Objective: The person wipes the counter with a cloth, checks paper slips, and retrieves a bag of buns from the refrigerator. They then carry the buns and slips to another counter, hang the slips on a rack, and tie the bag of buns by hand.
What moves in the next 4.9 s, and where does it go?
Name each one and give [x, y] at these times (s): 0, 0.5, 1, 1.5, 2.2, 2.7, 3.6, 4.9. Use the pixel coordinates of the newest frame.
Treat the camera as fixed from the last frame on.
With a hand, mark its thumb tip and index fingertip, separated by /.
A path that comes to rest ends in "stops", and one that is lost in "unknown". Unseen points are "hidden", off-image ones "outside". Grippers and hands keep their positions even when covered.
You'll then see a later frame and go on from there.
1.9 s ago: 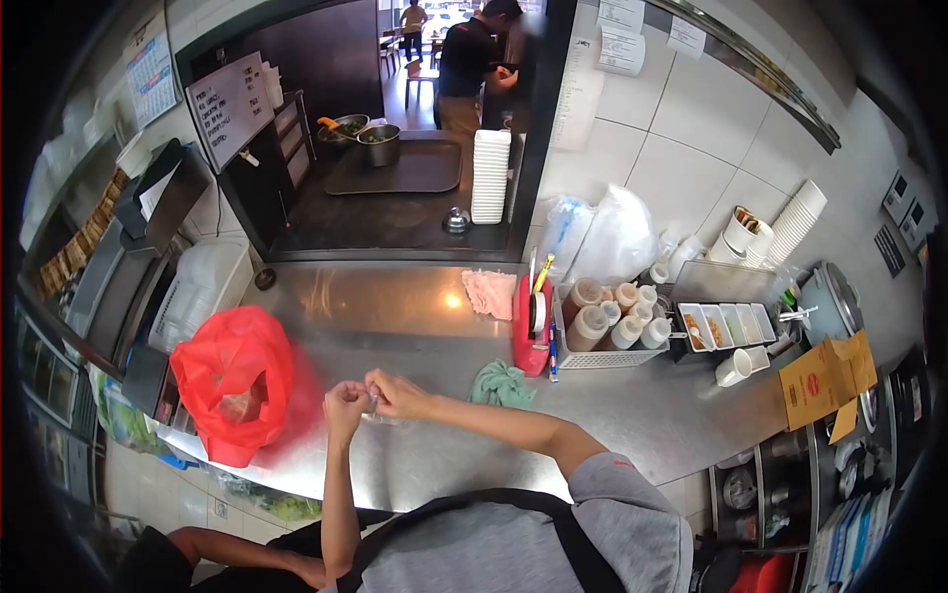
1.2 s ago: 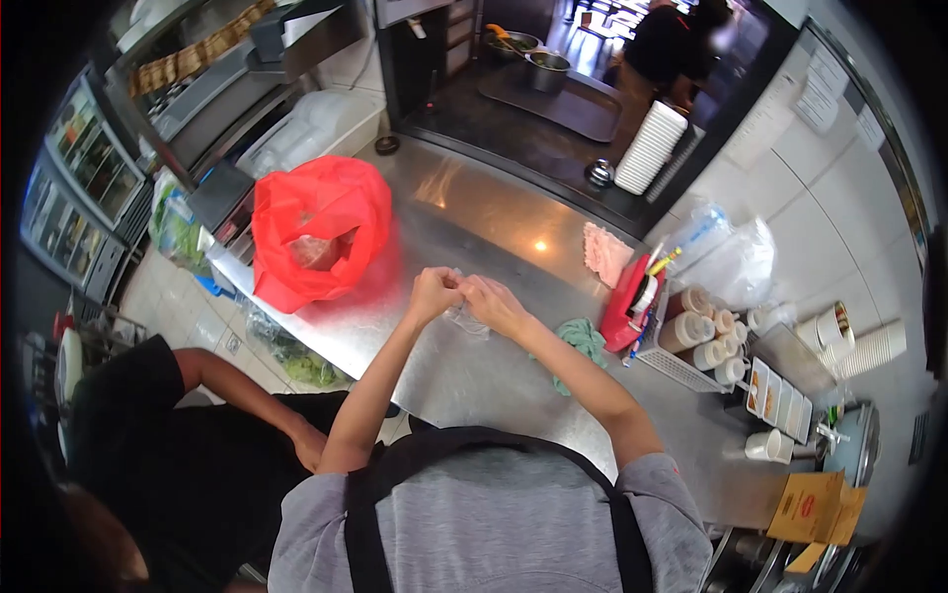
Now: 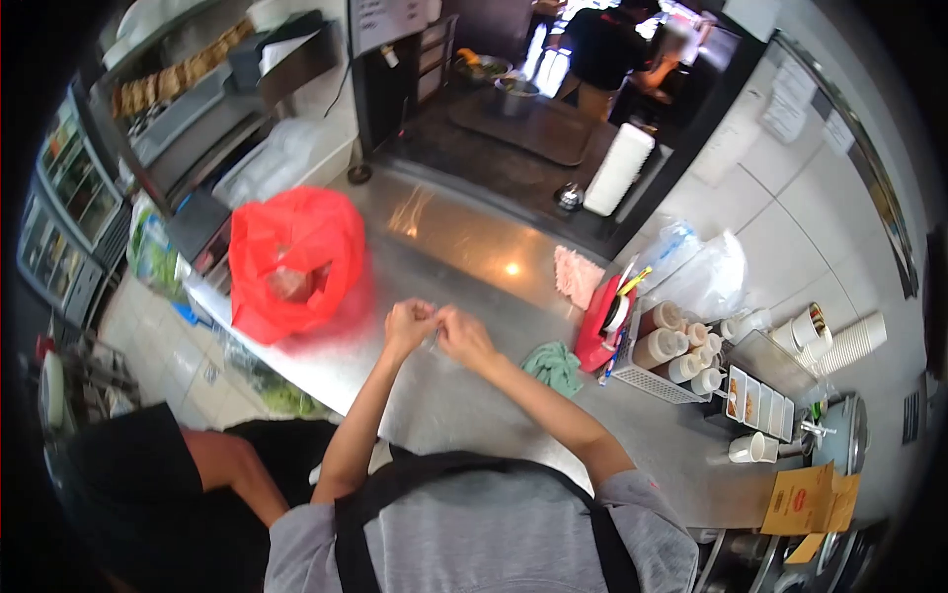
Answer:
left hand: [437, 317]/[429, 311] [436, 322]/[431, 314] [436, 319]/[428, 313] [437, 320]/[431, 313] [431, 336]/[429, 327] [438, 336]/[432, 330] [439, 341]/[437, 333] [454, 346]/[450, 331]
right hand: [440, 327]/[444, 314] [443, 327]/[446, 312] [436, 329]/[434, 318] [442, 332]/[439, 323] [450, 337]/[445, 325] [452, 337]/[449, 333] [451, 343]/[450, 336] [454, 321]/[444, 321]

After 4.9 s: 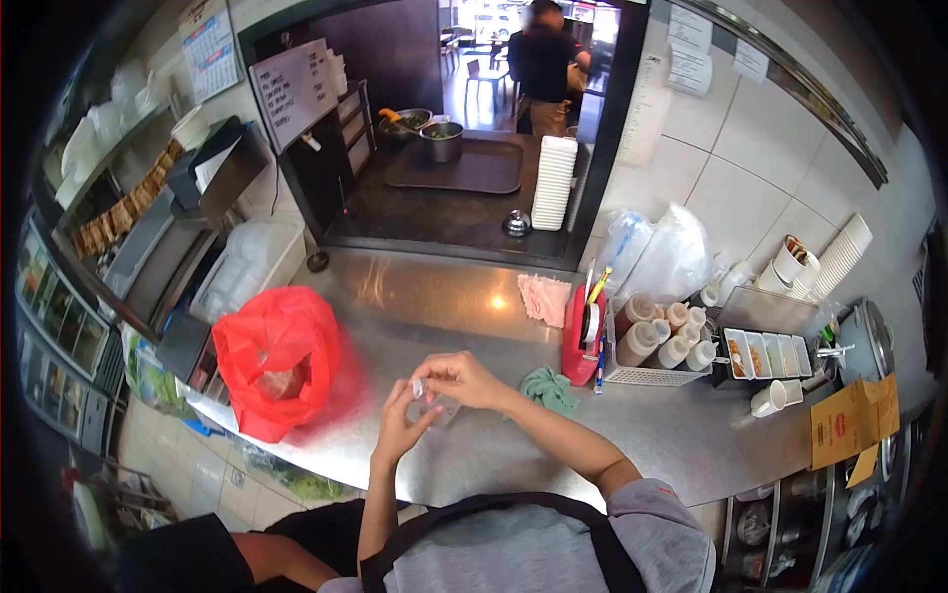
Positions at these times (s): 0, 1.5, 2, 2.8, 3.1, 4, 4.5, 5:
small clear plastic bag: [432, 406] [433, 380] [453, 372] [458, 381] stops
left hand: [434, 404]/[428, 391] [419, 381]/[424, 370] [440, 357]/[444, 344] [612, 443]/[611, 433] [608, 458]/[608, 449] [612, 455]/[612, 449] [622, 462]/[621, 452] [621, 459]/[622, 453]
right hand: [424, 383]/[416, 386] [524, 151]/[547, 133] [546, 339]/[540, 348] [697, 423]/[655, 452] [700, 475]/[650, 489] [695, 483]/[641, 489] [702, 480]/[644, 493] [706, 478]/[647, 490]

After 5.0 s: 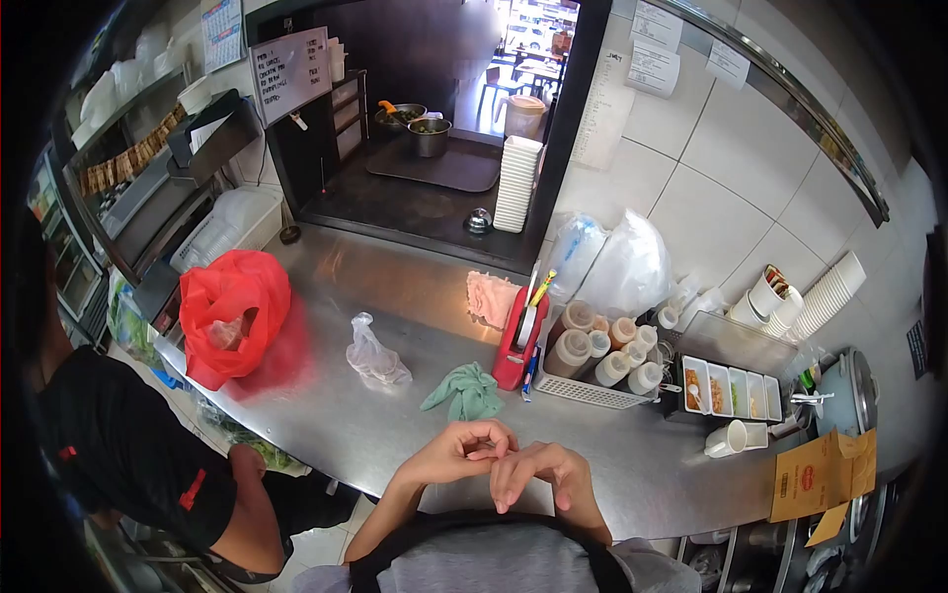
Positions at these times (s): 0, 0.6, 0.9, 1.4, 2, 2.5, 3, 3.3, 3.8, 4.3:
left hand: [501, 464]/[500, 457] [498, 454]/[511, 443] [504, 472]/[503, 469] [507, 473]/[503, 466] [504, 473]/[506, 465] [506, 469]/[522, 453] [498, 471]/[507, 461] stops
right hand: [581, 508]/[508, 502] [562, 508]/[503, 490] [568, 512]/[505, 499] [579, 507]/[512, 497] [576, 508]/[510, 494] [560, 505]/[505, 486] stops

